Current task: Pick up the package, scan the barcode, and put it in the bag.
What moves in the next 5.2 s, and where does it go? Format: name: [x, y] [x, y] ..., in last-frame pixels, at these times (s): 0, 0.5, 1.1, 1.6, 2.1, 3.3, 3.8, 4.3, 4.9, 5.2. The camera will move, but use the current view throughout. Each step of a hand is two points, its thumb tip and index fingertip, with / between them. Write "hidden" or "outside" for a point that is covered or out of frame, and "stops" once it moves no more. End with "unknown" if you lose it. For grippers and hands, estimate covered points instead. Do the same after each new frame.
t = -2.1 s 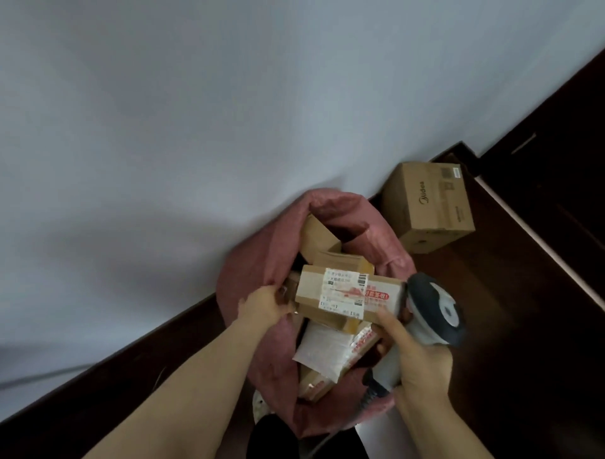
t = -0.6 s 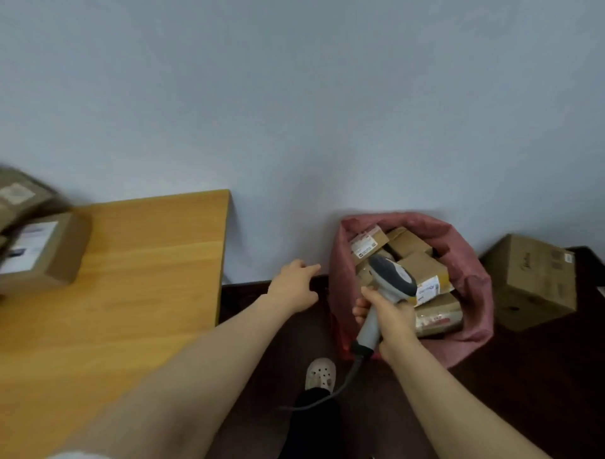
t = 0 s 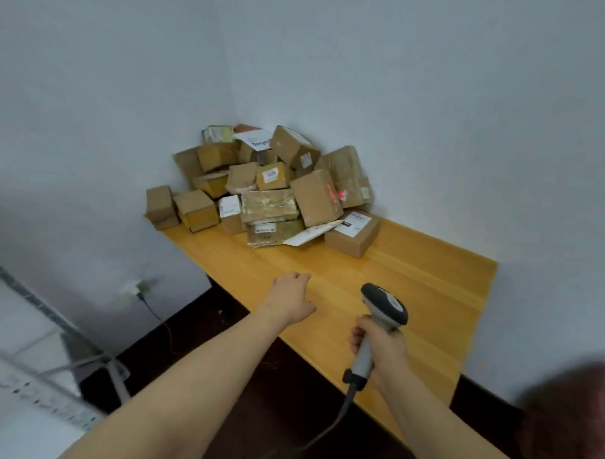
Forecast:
gray handheld barcode scanner: [380, 320] [265, 223] [255, 196] [254, 209] [255, 230] [252, 230] [241, 203] [245, 199] [259, 207] [314, 256]
small cardboard box with white label: [232, 213] [232, 213] [232, 213] [231, 212] [228, 253] [237, 232] [229, 198] [234, 198] [247, 205] [290, 231]
left hand: [317, 303]/[308, 270] [209, 236]/[203, 216] [214, 215]/[223, 202] [240, 209]/[214, 200] [216, 255]/[234, 232] [229, 232]/[228, 224] [224, 201]/[224, 188] [229, 199]/[231, 188] [242, 202]/[248, 194] [283, 222]/[292, 227]
right hand: [353, 326]/[356, 326] [247, 227]/[250, 227] [244, 202]/[243, 202] [243, 213]/[244, 212] [244, 237]/[245, 233] [236, 234]/[245, 229] [224, 213]/[229, 211] [228, 209]/[234, 208] [241, 214]/[245, 212] [294, 247]/[303, 250]

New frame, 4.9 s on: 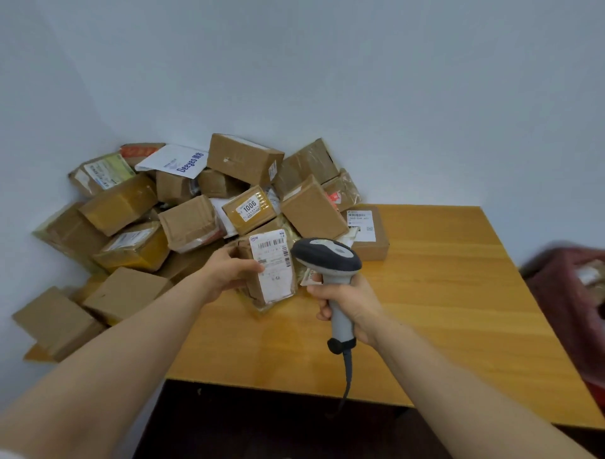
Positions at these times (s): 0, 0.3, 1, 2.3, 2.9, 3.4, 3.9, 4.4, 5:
gray handheld barcode scanner: [333, 271] [451, 303] outside outside outside outside [547, 347] [351, 290] [232, 265]
small cardboard box with white label: [268, 267] [378, 281] outside [603, 304] [604, 309] stops
left hand: [263, 268]/[254, 250] [372, 276]/[371, 273] outside outside/[580, 295] outside outside [442, 376]/[400, 342] [253, 340]/[219, 320] [114, 316]/[80, 333]
right hand: [307, 293]/[316, 289] [417, 303]/[419, 299] outside outside outside outside [511, 359]/[517, 360] [325, 308]/[330, 303] [213, 287]/[214, 280]

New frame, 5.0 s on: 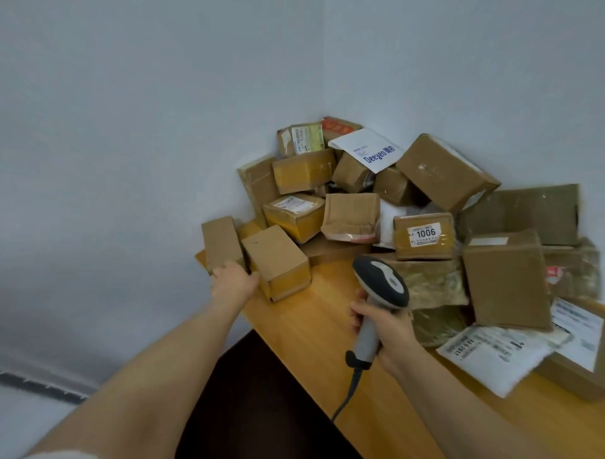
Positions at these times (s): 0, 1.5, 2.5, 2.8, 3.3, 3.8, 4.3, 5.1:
gray handheld barcode scanner: [379, 296] [520, 455] outside outside outside outside outside outside
long cardboard box with blue-and-white label: [224, 246] [439, 405] outside outside outside outside outside [521, 357]
left hand: [257, 272]/[231, 270] [412, 405]/[406, 396] [473, 440]/outside outside/[534, 430] outside/[525, 422] [503, 452]/outside outside [537, 407]/[496, 335]
right hand: [349, 307]/[353, 300] outside/[493, 448] outside outside outside outside outside outside

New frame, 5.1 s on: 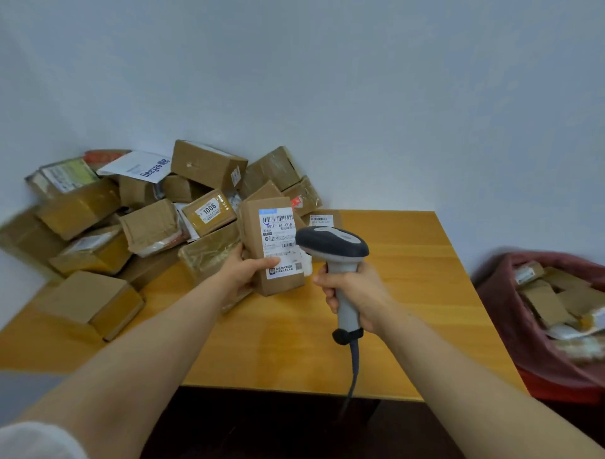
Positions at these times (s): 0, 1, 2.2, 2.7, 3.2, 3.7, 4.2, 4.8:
gray handheld barcode scanner: [337, 259] [333, 244] outside outside outside outside outside outside
pink woven sack: [550, 317] [550, 317] [550, 317] [550, 317] [562, 312] [598, 288] [587, 289] [557, 312]
long cardboard box with blue-and-white label: [272, 245] [282, 245] [586, 317] [580, 281] [557, 286] [574, 286] [586, 281] [586, 281]
left hand: [282, 262]/[260, 243] [284, 260]/[261, 238] outside outside/[601, 258] outside/[587, 257] outside [601, 251]/[588, 243] [494, 305]/[486, 311]
right hand: [311, 280]/[322, 279] [309, 259]/[322, 264] outside outside outside outside outside outside

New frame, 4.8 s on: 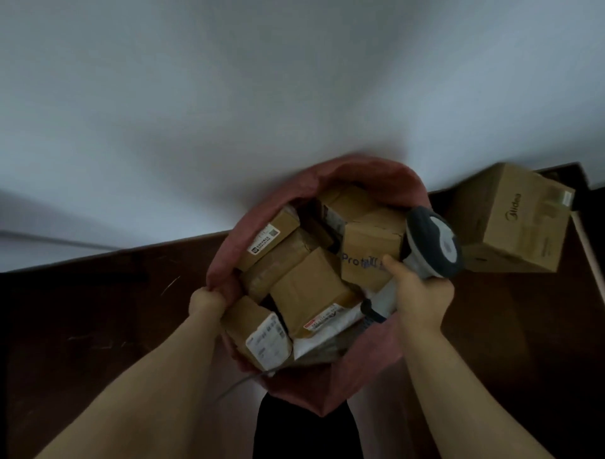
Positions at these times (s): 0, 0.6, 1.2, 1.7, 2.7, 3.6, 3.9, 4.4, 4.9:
gray handheld barcode scanner: [423, 256] [529, 257] [558, 229] [514, 272] [536, 451] hidden hidden hidden hidden
pink woven sack: [320, 282] [330, 291] [339, 289] [336, 292] [323, 308] [158, 333] stops
left hand: [220, 291]/[217, 295] [171, 202]/[195, 219] [220, 137]/[244, 164] [244, 228]/[246, 213] [190, 307]/[138, 258] unknown
right hand: [379, 254]/[403, 251] [480, 245]/[506, 254] [508, 212]/[534, 221] [470, 259]/[502, 273] [443, 429]/[458, 423] unknown

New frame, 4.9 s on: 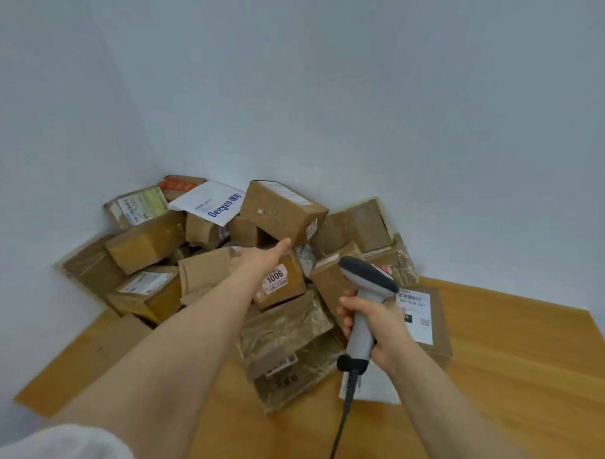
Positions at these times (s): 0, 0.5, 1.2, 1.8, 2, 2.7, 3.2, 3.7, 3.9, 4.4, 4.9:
gray handheld barcode scanner: [367, 293] [329, 297] [329, 377] [270, 419] [258, 417] [254, 426] [252, 419] [258, 425] [313, 441] outside hidden
yellow-taped box with 1006 sticker: [277, 277] [248, 276] [246, 346] [190, 308] [191, 307] [188, 305] [190, 303] [208, 304] [251, 313] outside outside
left hand: [290, 236]/[247, 255] [254, 241]/[249, 266] [202, 350]/[227, 360] [159, 291]/[158, 312] [158, 290]/[157, 308] [154, 287]/[147, 309] [154, 286]/[149, 299] [175, 284]/[178, 295] [223, 296]/[225, 303] outside outside
right hand: [338, 303]/[343, 301] [298, 307]/[307, 303] [276, 402]/[289, 363] [231, 450]/outside [220, 450]/outside [218, 457]/outside [216, 449]/outside [220, 450]/outside [261, 458]/outside outside unknown

